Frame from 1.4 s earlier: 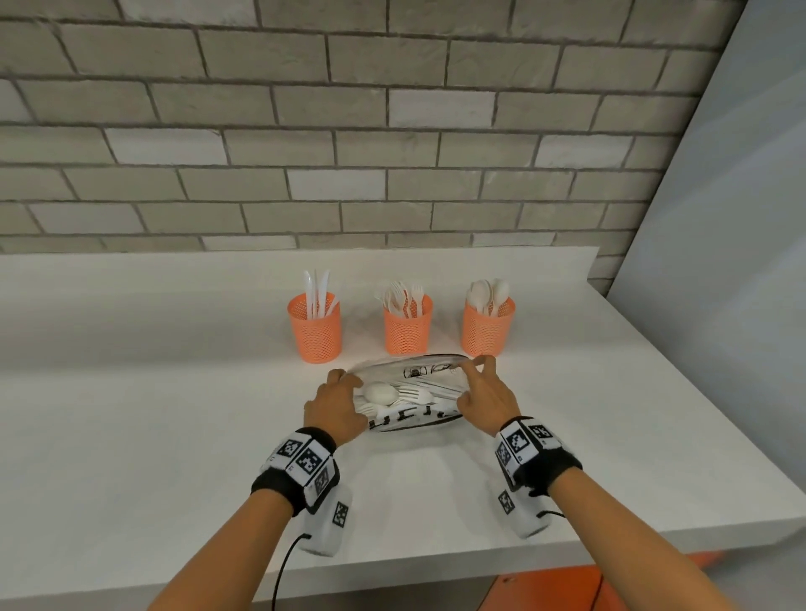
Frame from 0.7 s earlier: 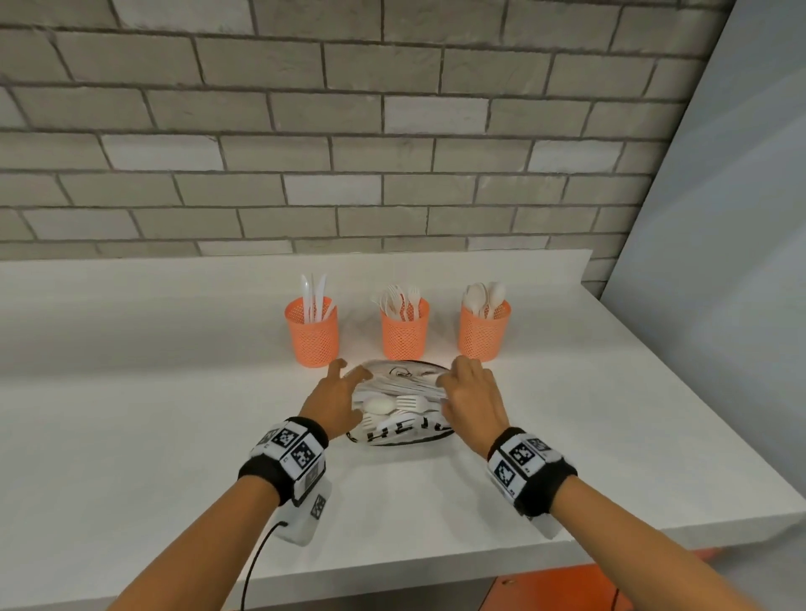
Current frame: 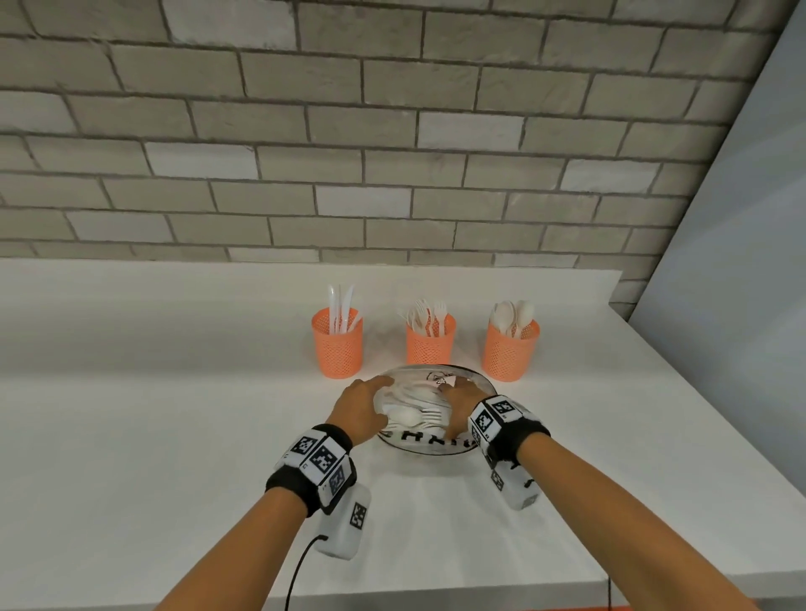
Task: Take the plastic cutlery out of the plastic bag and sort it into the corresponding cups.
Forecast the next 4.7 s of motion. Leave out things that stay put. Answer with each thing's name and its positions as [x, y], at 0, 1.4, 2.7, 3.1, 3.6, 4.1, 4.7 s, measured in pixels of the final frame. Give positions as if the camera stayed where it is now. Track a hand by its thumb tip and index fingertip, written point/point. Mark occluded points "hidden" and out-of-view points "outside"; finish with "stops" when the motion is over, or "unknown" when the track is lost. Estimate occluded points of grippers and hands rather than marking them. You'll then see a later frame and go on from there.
clear plastic bag with black trim: [428, 411] [427, 396] [468, 403] stops
bunch of white plastic cutlery: [416, 408] [412, 398] [449, 307] [443, 313] [453, 304] [450, 308] [454, 317]
left hand: [381, 417]/[390, 378] [374, 415]/[384, 377] [412, 359]/[446, 366] [437, 354]/[455, 350] [434, 357]/[446, 360] [432, 282]/[428, 287] [430, 280]/[433, 289]
right hand: [441, 438]/[438, 380] [423, 426]/[423, 388] [425, 306]/[433, 312] [409, 326]/[423, 315] [430, 327]/[434, 322] [453, 334]/[461, 329] [453, 349]/[459, 336]

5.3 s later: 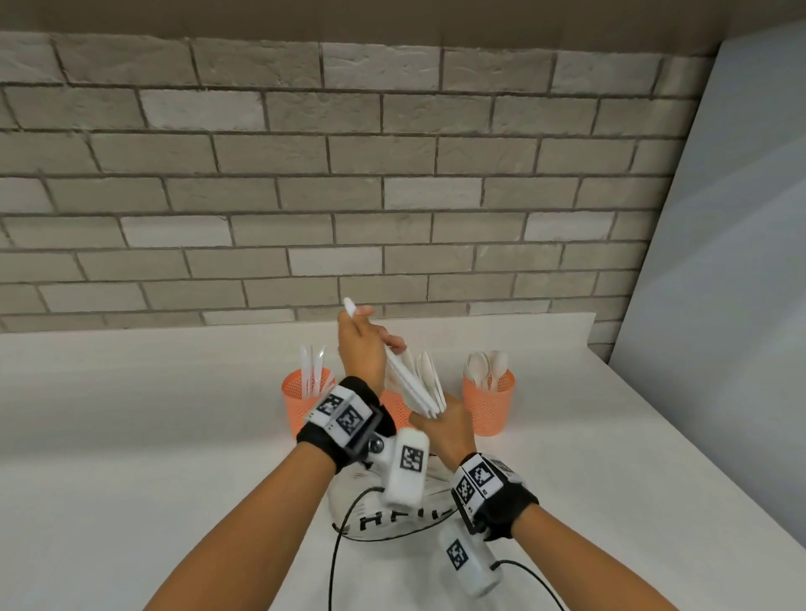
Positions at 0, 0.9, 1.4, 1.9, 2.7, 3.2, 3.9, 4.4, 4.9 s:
bunch of white plastic cutlery: [424, 387] [424, 386] [452, 376] [443, 396] [443, 396] [444, 399] [440, 400] [440, 392] [452, 382]
few white plastic knives: [378, 346] [379, 348] [349, 374] [365, 412] [386, 375] [360, 390] [388, 370] [384, 386] [344, 382]
left hand: [357, 313]/[371, 309] [402, 348]/[395, 355] [332, 343]/[336, 343] [365, 371]/[391, 386] [410, 363]/[406, 373] [350, 349]/[368, 357] [411, 362]/[408, 367] [403, 362]/[406, 373] [368, 354]/[365, 370]
right hand: [408, 418]/[414, 411] [441, 406]/[445, 392] [435, 402]/[431, 401] [426, 424]/[421, 414] [422, 418]/[422, 417] [425, 422]/[413, 419] [424, 430]/[414, 427] [421, 399]/[421, 413] [428, 389]/[437, 403]

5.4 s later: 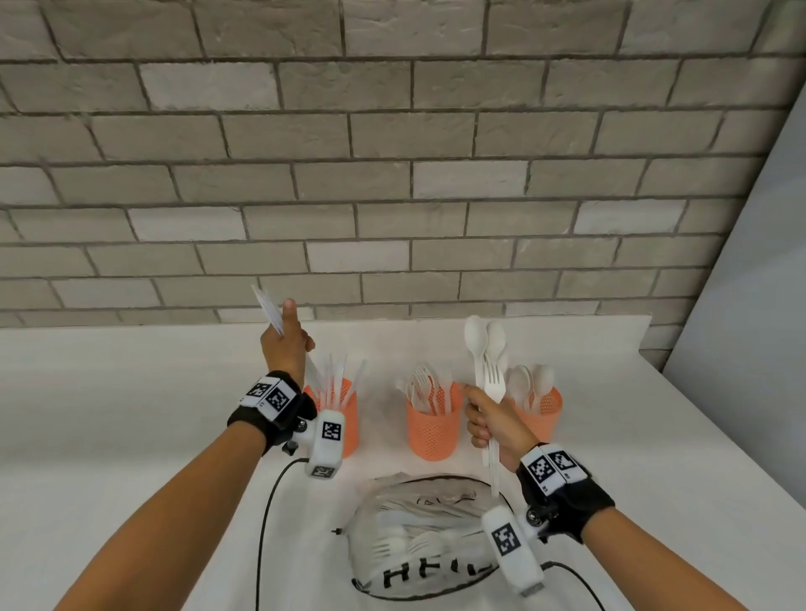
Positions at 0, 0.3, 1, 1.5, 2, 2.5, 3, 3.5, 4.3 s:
bunch of white plastic cutlery: [487, 378] [486, 377] [502, 351] [482, 379] [482, 402] [494, 399] [486, 412] [500, 437] [508, 435]
few white plastic knives: [287, 333] [319, 362] [329, 383] stops
few white plastic forks: hidden hidden hidden hidden hidden hidden [439, 379] [409, 389] [446, 407]
left hand: [290, 299]/[300, 331] [335, 339]/[332, 351] [366, 358]/[386, 358] [442, 426]/[480, 431] [457, 442]/[474, 449] [500, 410]/[474, 402] [451, 380]/[433, 382] [442, 391]/[445, 396] [456, 404]/[465, 412]
right hand: [458, 384]/[478, 407] [456, 382]/[477, 408] [465, 357]/[477, 378] [439, 388]/[451, 404] [450, 420]/[456, 413] [478, 411]/[490, 415] [453, 438]/[467, 428] [489, 457]/[449, 445] [483, 433]/[461, 440]

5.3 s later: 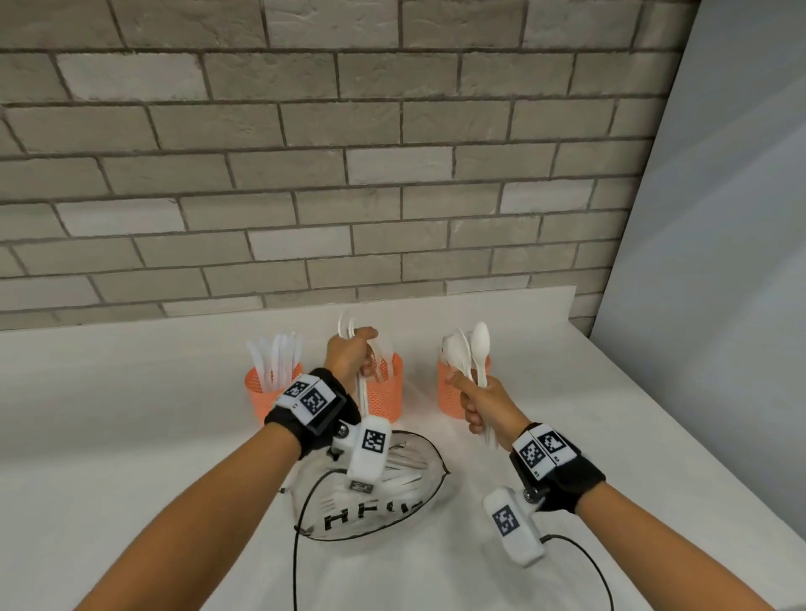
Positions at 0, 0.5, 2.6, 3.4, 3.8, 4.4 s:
bunch of white plastic cutlery: [474, 368] [492, 352] hidden hidden hidden hidden
few white plastic forks: [354, 355] [375, 317] [370, 363] stops
left hand: [372, 331]/[372, 338] [377, 294]/[385, 299] unknown
right hand: [448, 372]/[457, 386] [476, 354]/[478, 370] unknown

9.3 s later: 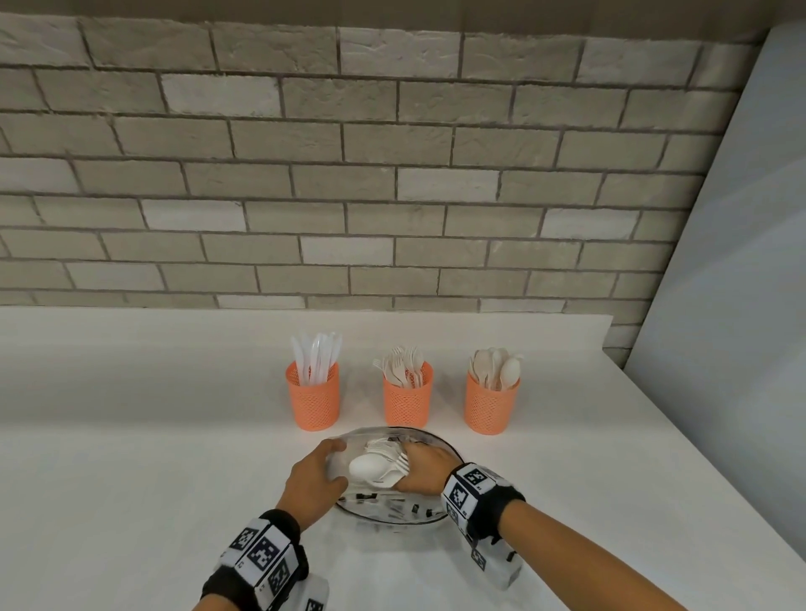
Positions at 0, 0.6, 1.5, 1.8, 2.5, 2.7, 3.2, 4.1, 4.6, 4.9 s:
bunch of white plastic cutlery: [380, 466] [375, 453] [411, 362] [418, 351] [416, 354] [429, 352] [432, 353] [436, 365] stops
left hand: [341, 479]/[345, 445] [340, 481]/[343, 448] [371, 396]/[403, 423] [402, 387]/[424, 395] [416, 386]/[432, 382] [410, 367]/[436, 384] [442, 422]/[440, 408] [395, 328]/[398, 332] [380, 314]/[382, 322] [405, 336]/[409, 330]
right hand: [379, 482]/[386, 451] [375, 476]/[366, 440] [395, 351]/[397, 337] [394, 345]/[404, 335] [386, 363]/[395, 361] [401, 352]/[407, 355] [400, 356]/[406, 360] [401, 384]/[408, 382] [404, 373]/[404, 383] [408, 372]/[402, 382]

